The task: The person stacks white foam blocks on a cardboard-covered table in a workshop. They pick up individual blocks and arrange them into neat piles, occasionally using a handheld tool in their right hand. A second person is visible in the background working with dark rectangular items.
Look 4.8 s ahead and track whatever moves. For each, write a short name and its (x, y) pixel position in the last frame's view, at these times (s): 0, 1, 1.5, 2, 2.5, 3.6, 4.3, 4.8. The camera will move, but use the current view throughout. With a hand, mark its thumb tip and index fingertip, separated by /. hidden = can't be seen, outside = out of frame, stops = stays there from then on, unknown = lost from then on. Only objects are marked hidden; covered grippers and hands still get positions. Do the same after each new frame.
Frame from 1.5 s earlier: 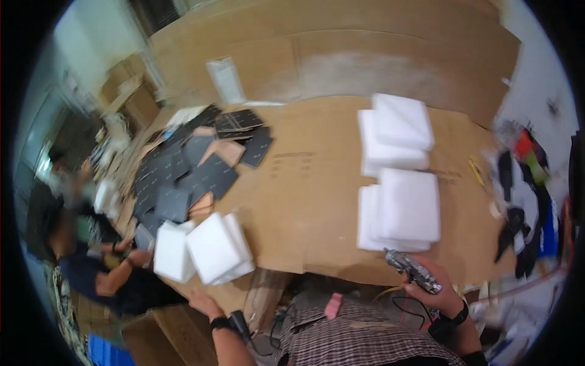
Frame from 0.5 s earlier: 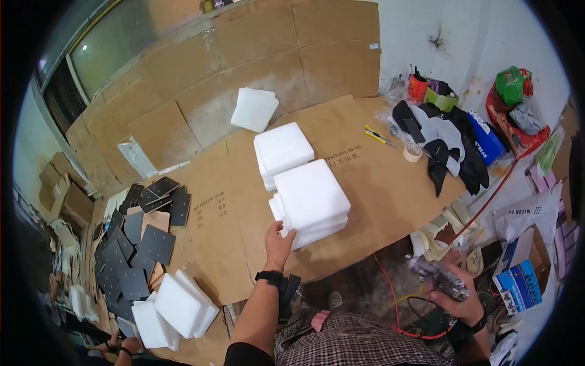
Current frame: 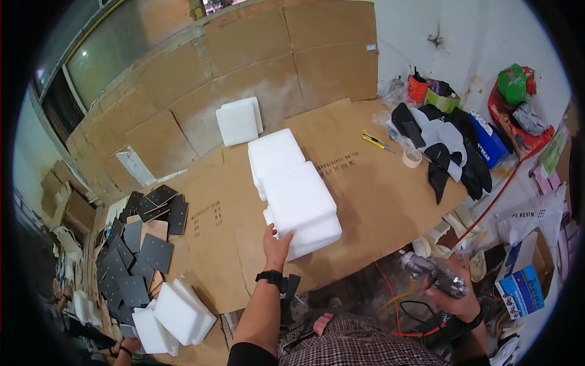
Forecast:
metal spray gun: (437, 274) (407, 237) (412, 237) (441, 265) (449, 273) (403, 216) (371, 202) (362, 186)
white foam block: (300, 197) (249, 219) (183, 312) stops
white foam block: (304, 225) (304, 225) (304, 225) (304, 225) (318, 212) (277, 178) (204, 231) (176, 333)
left hand: (289, 234)/(273, 225) (233, 259)/(226, 252) (177, 348)/(175, 351) (218, 281)/(209, 275) (297, 244)/(286, 237) (273, 225)/(257, 229) (179, 259)/(177, 255) (184, 365)/outside
right hand: (430, 290)/(430, 262) (403, 254)/(397, 230) (410, 255)/(401, 229) (437, 284)/(433, 256) (446, 292)/(444, 263) (401, 228)/(398, 210) (370, 214)/(370, 199) (363, 195)/(366, 181)

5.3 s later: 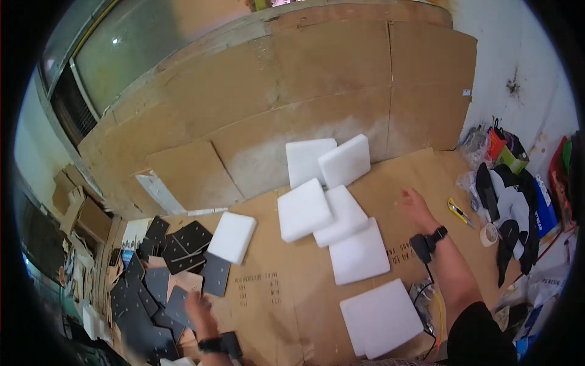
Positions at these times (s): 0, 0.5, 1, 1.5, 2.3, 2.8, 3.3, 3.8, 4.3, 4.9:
white foam block: (232, 237) (232, 237) (232, 237) (232, 237) (232, 237) (232, 237) (232, 237) (233, 239) (231, 223) (295, 176)
white foam block: (359, 254) (359, 254) (359, 254) (359, 254) (359, 254) (359, 254) (359, 254) (367, 254) (315, 175) (315, 198)
white foam block: (345, 161) (345, 163) (359, 165) (367, 184) (320, 164) (315, 175) (312, 196) (313, 191) hidden hidden
white foam block: (308, 161) (308, 161) (308, 161) (308, 161) (311, 147) (305, 169) (321, 206) (321, 209) hidden hidden
white foam block: (304, 210) (315, 191) (325, 190) (279, 204) (282, 202) (317, 192) stops
white foam block: (342, 217) (342, 217) (342, 217) (300, 220) (276, 177) stops
left hand: (192, 294)/(195, 292) (300, 223)/(301, 225) (307, 231)/(302, 226) (264, 248)/(262, 240) (266, 235)/(265, 233) (272, 218)/(276, 221) (294, 211)/(294, 213) (232, 257)/(234, 265) (219, 246)/(227, 249) (275, 201)/(275, 212)
right hand: (397, 204)/(401, 191) (361, 142)/(367, 146) (379, 149)/(383, 151) (399, 172)/(402, 166) (332, 158)/(340, 154) (335, 147)/(339, 147) (340, 176)/(342, 177) (376, 242)/(383, 232) (351, 173)/(354, 174) (355, 212)/(361, 212)

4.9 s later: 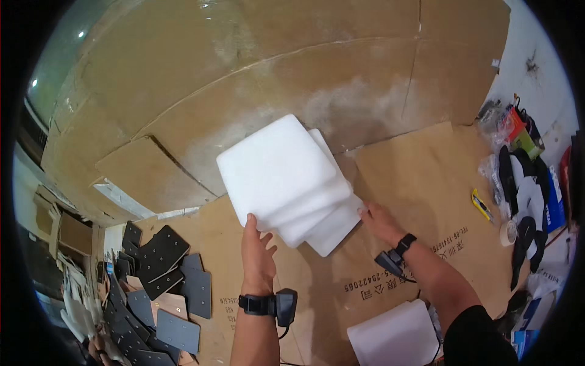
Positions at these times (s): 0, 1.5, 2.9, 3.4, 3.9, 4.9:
metal spray gun: (433, 318) (432, 310) outside hidden (509, 331) (482, 342)
white foam block: (394, 336) (268, 191) (261, 169) (257, 170) (229, 180) (183, 212)
white foam block: hidden (307, 287) (245, 272) stops
left hand: (249, 215)/(253, 220) (239, 200)/(229, 190) (266, 213)/(243, 200) (264, 206)/(236, 191) (226, 171)/(232, 171) (211, 232)/(218, 224)
right hand: (360, 210)/(366, 207) (426, 315)/(435, 293) outside/(485, 341) outside/(524, 313) (494, 343)/(501, 316) (463, 360)/(479, 314)

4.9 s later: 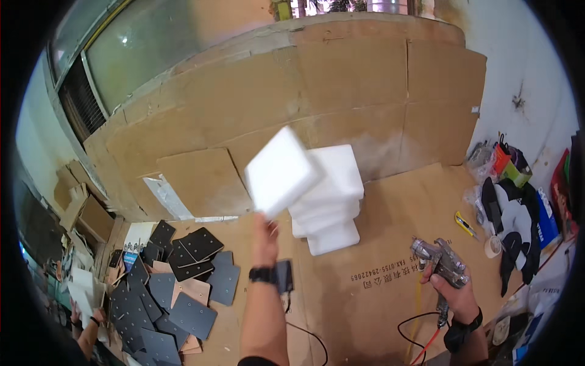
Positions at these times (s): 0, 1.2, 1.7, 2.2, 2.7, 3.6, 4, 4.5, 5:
metal spray gun: (443, 261) (480, 264) (469, 258) (472, 257) (477, 256) (484, 248) (460, 253) (470, 256) (478, 257)
white foam block: (282, 172) (224, 365) stops
white foam block: (333, 172) (334, 172) (325, 167) (205, 331) (204, 337) (209, 340) stops
white foam block: (314, 176) (314, 176) (314, 176) (314, 176) (314, 176) (318, 174) (321, 175) (287, 182) (219, 336)
left hand: (264, 215)/(268, 212) (312, 201)/(293, 192) (298, 188)/(296, 188) (200, 361)/(202, 357) (196, 363)/outside (294, 199)/(289, 198) (274, 212)/(275, 216) (252, 222)/(249, 219) (190, 358)/(184, 359)
right hand: (435, 279)/(439, 250) (472, 283)/(478, 252) (463, 276)/(465, 253) (467, 275)/(463, 249) (469, 272)/(469, 240) (478, 265)/(480, 248) (454, 271)/(455, 246) (462, 275)/(461, 247) (466, 275)/(468, 244)

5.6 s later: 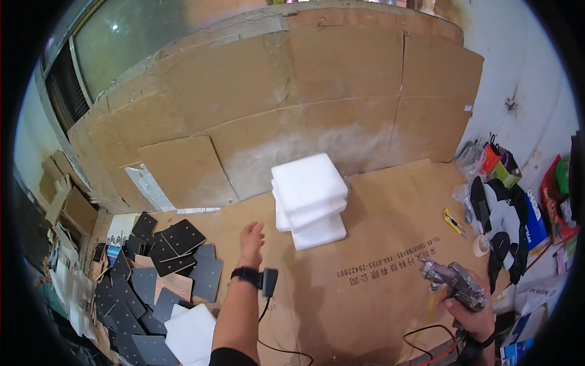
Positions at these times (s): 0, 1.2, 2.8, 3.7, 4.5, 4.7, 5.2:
metal spray gun: (455, 283) (457, 257) (462, 252) (455, 251) (482, 260) (473, 247) (469, 235)
white foam block: (308, 184) (193, 334) (218, 336) stops
white foam block: hidden (308, 195) (291, 180) (175, 340) (181, 340) stops
white foam block: hidden (321, 196) (321, 196) (321, 196) (321, 196) (317, 187) (267, 204)
left hand: (259, 224)/(257, 223) (181, 361)/(181, 361) (274, 211)/(275, 217) outside (288, 234)/(285, 233) (293, 222)/(288, 222) (254, 248)/(245, 242)
right hand: (447, 299)/(452, 270) (448, 277)/(447, 253) (456, 270)/(457, 243) (452, 269)/(446, 240) (474, 278)/(475, 249) (465, 268)/(464, 237) (469, 253)/(468, 238)

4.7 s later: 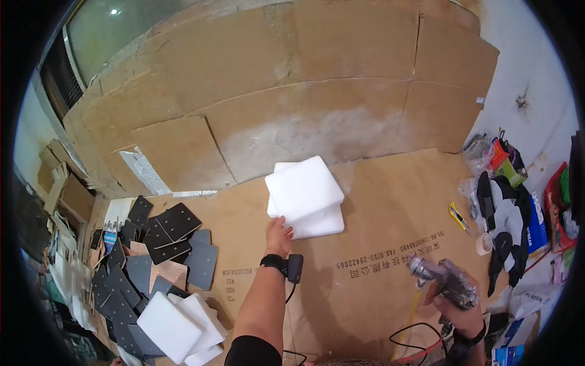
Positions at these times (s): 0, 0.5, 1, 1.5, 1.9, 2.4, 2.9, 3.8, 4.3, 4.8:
metal spray gun: (447, 280) (449, 262) (444, 267) (441, 265) (452, 252) (447, 279) (458, 283) (459, 260) (458, 268) (457, 286)
white foam block: (304, 189) (245, 216) (158, 337) (166, 331) stops
white foam block: (278, 192) (278, 192) (278, 192) (281, 192) (309, 187) (325, 196) (322, 198) (195, 242) (153, 335) (153, 333)
left hand: (282, 218)/(278, 217) (240, 247)/(233, 240) (153, 357)/(141, 357) (273, 225)/(278, 228) (320, 217)/(320, 223) (304, 232)/(290, 224) (299, 237)/(292, 229) (193, 297)/(181, 293) (137, 358)/(126, 358) (242, 277)/(234, 270)
right hand: (434, 300)/(441, 268) (445, 280)/(447, 264) (438, 287)/(436, 261) (435, 285)/(435, 255) (444, 269)/(445, 244) (440, 297)/(443, 268) (449, 303)/(452, 274) (453, 280)/(452, 261) (452, 288)/(449, 257) (452, 307)/(451, 275)

